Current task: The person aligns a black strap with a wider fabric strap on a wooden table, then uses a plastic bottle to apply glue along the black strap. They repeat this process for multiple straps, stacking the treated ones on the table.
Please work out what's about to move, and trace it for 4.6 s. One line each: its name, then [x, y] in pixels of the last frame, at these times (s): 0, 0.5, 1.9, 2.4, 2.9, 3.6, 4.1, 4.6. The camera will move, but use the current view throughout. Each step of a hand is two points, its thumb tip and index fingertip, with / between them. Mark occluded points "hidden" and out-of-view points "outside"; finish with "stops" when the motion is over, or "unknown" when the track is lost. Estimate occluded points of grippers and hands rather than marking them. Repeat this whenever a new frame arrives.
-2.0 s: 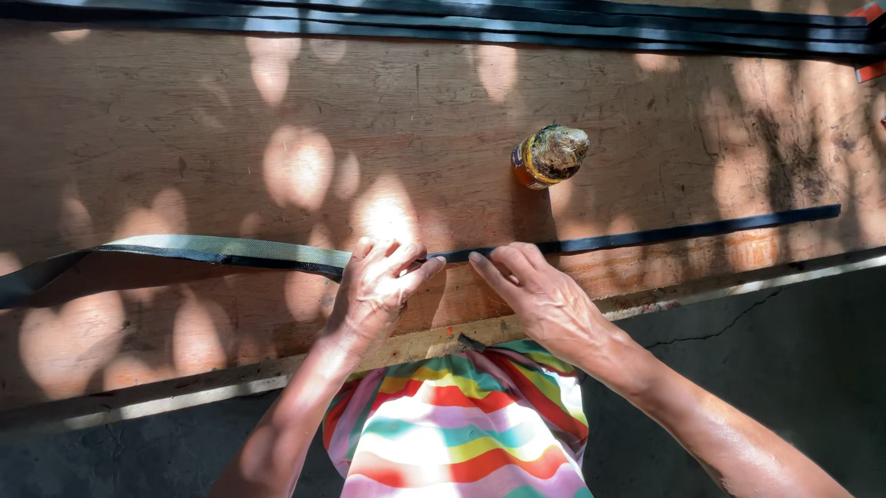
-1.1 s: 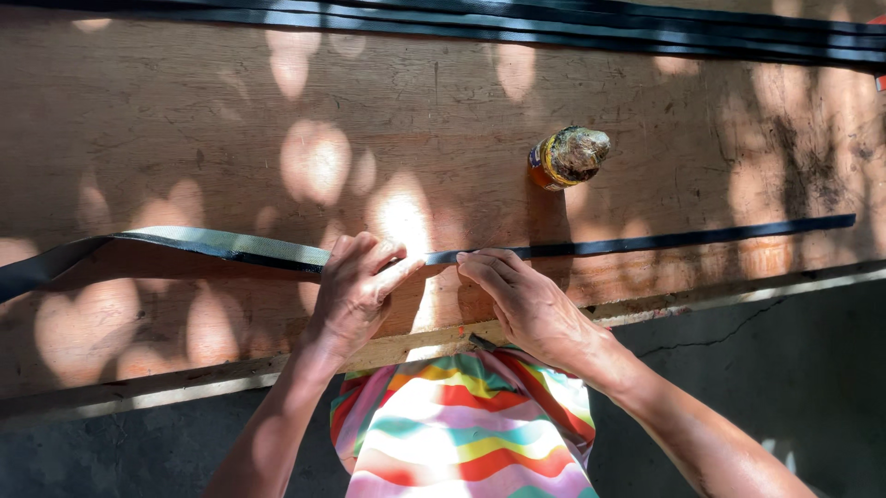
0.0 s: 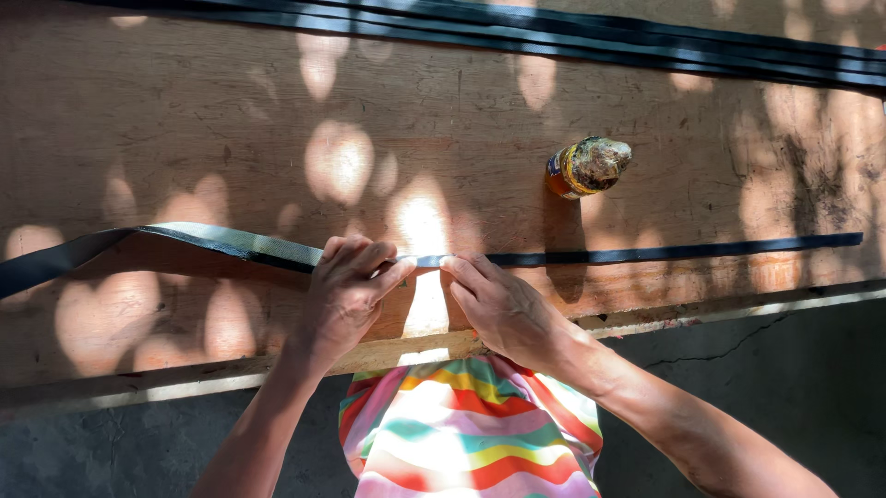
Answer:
long black folded strap: [431, 261] [429, 262] [393, 267] [563, 261] [596, 258] stops
left hand: [394, 282]/[413, 267] [386, 281]/[402, 264] [344, 287]/[371, 268] [504, 284]/[540, 259] [549, 278]/[580, 258] [542, 280]/[585, 257] stops
right hand: [468, 306]/[457, 288] [476, 304]/[448, 276] [436, 289]/[411, 260] [697, 267]/[720, 238] [632, 301]/[625, 284] [629, 319]/[624, 305] [619, 308]/[612, 282] [604, 300]/[610, 275]

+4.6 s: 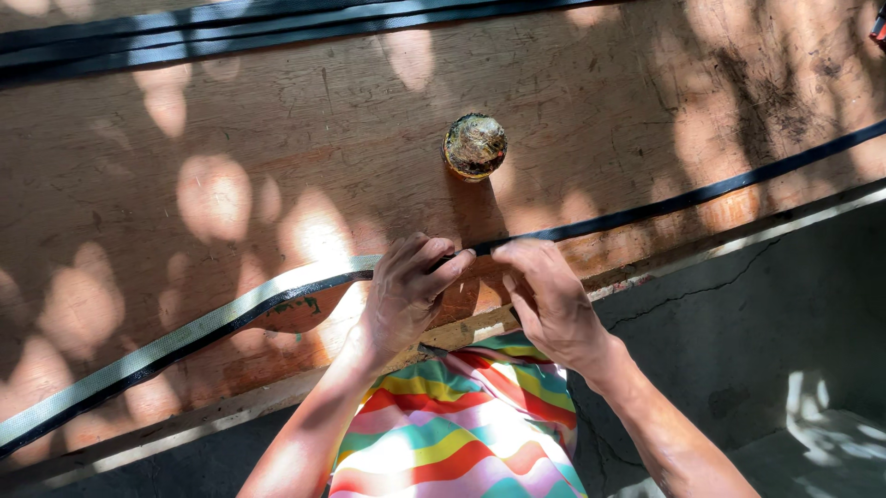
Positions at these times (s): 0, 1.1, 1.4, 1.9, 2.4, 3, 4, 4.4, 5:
long black folded strap: [483, 249] [467, 253] [457, 254] [438, 260] [427, 262] [410, 264] [386, 273] [353, 280] [350, 283]
left hand: [447, 281]/[470, 254] [426, 285]/[457, 257] [404, 287]/[436, 259] [407, 287]/[437, 261] [377, 298]/[403, 267] [371, 293]/[398, 267] [335, 300]/[359, 281] [311, 308]/[326, 288] [314, 308]/[326, 292]
right hand: [507, 285]/[500, 260] [497, 300]/[477, 270] [488, 291]/[482, 276] [480, 290]/[450, 255] [473, 295]/[454, 269] [437, 303]/[414, 267] [420, 309]/[381, 277] [413, 325]/[395, 300] [391, 324]/[383, 308]

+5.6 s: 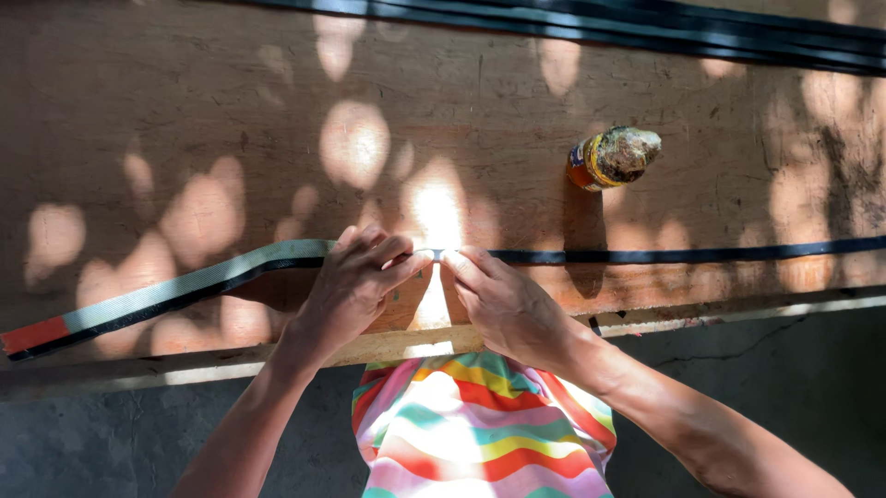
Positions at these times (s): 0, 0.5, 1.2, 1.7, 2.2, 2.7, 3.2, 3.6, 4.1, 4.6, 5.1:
long black folded strap: [512, 256] [534, 257] [537, 259] [613, 254] [578, 251] [585, 254] [545, 255] [549, 254] [592, 253] [600, 254] [570, 254]
left hand: [397, 272]/[424, 257] [375, 277]/[401, 259] [368, 280]/[395, 263] [537, 280]/[570, 257] [515, 267]/[546, 254] [518, 274]/[546, 255] [477, 275]/[515, 254] [480, 278]/[514, 254] [444, 276]/[481, 258] [445, 275]/[475, 258] [418, 273]/[439, 259]
right hand: [472, 308]/[459, 282] [462, 295]/[443, 267] [455, 291]/[431, 260] [669, 284]/[660, 248] [622, 289]/[608, 251] [598, 298]/[577, 254] [588, 303]/[571, 278] [575, 298]/[551, 258] [542, 302]/[536, 281] [523, 300]/[503, 260] [498, 298]/[494, 279]

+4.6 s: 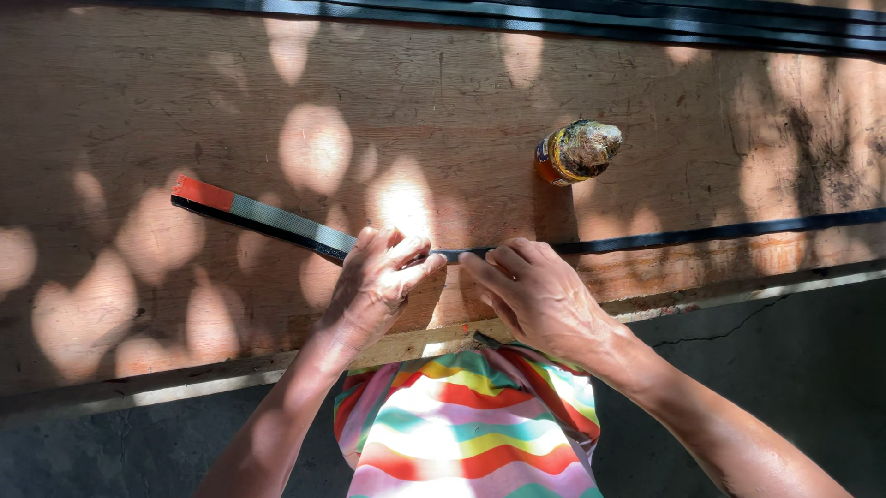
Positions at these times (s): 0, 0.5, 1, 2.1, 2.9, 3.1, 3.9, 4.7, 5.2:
long black folded strap: [565, 248] [533, 249] [529, 253] [514, 254] [604, 246] [637, 241] [660, 237] [668, 236] [657, 237]
left hand: [413, 276]/[442, 258] [385, 276]/[402, 261] [376, 279]/[398, 262] [345, 278]/[364, 261] [444, 287]/[478, 262] [514, 273]/[547, 248] [484, 274]/[523, 249] [467, 273]/[505, 247] [462, 273]/[496, 252]
right hand: [491, 298]/[468, 259] [465, 297]/[459, 278] [451, 296]/[424, 263] [416, 295]/[384, 262] [684, 239]/[678, 219] [673, 247]/[670, 221] [584, 280]/[571, 251] [564, 293]/[551, 270] [561, 289]/[542, 264]

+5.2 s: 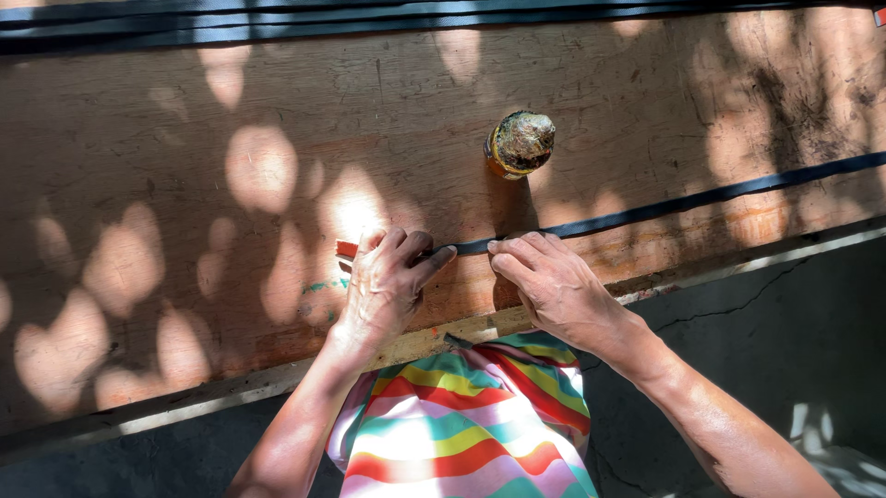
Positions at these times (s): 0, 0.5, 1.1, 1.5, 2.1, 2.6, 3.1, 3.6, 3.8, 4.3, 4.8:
long black folded strap: [609, 220] [610, 220] [600, 223] [601, 221] [597, 225] [594, 227] [579, 229] [571, 233] [563, 234] [558, 235] [580, 229]
left hand: [421, 276]/[451, 252] [405, 283]/[437, 253] [391, 276]/[419, 256] [392, 278]/[422, 253] [373, 283]/[397, 261] [362, 284]/[384, 264] [353, 289]/[367, 267] [344, 286]/[351, 268] [353, 261]/[342, 258] [340, 258]/[332, 256] [354, 270]/[341, 260]
right hand: [518, 283]/[493, 260] [493, 291]/[476, 269] [488, 282]/[464, 261] [460, 285]/[434, 256] [469, 290]/[440, 266] [436, 301]/[413, 275] [440, 304]/[391, 268] [410, 306]/[377, 284] [410, 303]/[352, 267] [407, 311]/[353, 270] [422, 290]/[392, 270]

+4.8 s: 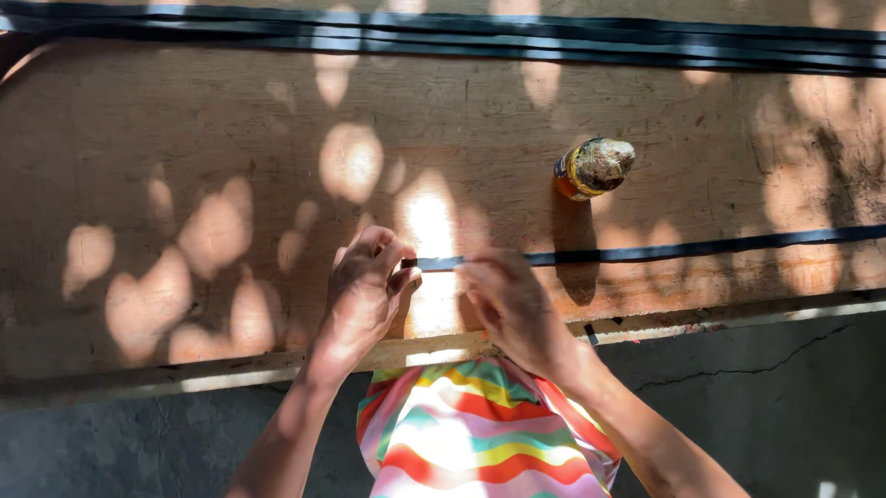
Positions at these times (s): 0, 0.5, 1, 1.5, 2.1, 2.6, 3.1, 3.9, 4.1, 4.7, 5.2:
long black folded strap: [644, 253] [601, 241] [610, 240] [564, 237] [593, 236] [606, 240] [609, 235] [584, 230] [596, 234] [614, 234] [579, 223]
glue-crusted bottle with yellow label: [594, 167] [594, 167] [594, 167] [575, 157] [386, 224] [450, 227] [454, 222] [413, 228] [400, 239] [475, 238] [638, 216]
left hand: [419, 267]/[410, 254] [352, 236]/[353, 228] [476, 301]/[481, 273] [508, 305]/[509, 254] [516, 332]/[521, 309] [520, 324]/[519, 278] [513, 318]/[517, 280] [348, 244]/[331, 232] [351, 245]/[339, 243] [378, 248]/[358, 239] [363, 254]/[359, 250]
right hand: [482, 293]/[461, 270] [620, 255]/[621, 245] [649, 200]/[643, 196] [537, 176]/[581, 125] [369, 252]/[368, 194] [428, 253]/[428, 194] [418, 253]/[430, 195] [381, 262]/[409, 208] [378, 263]/[381, 223] [456, 259]/[478, 214] [593, 231]/[642, 188]

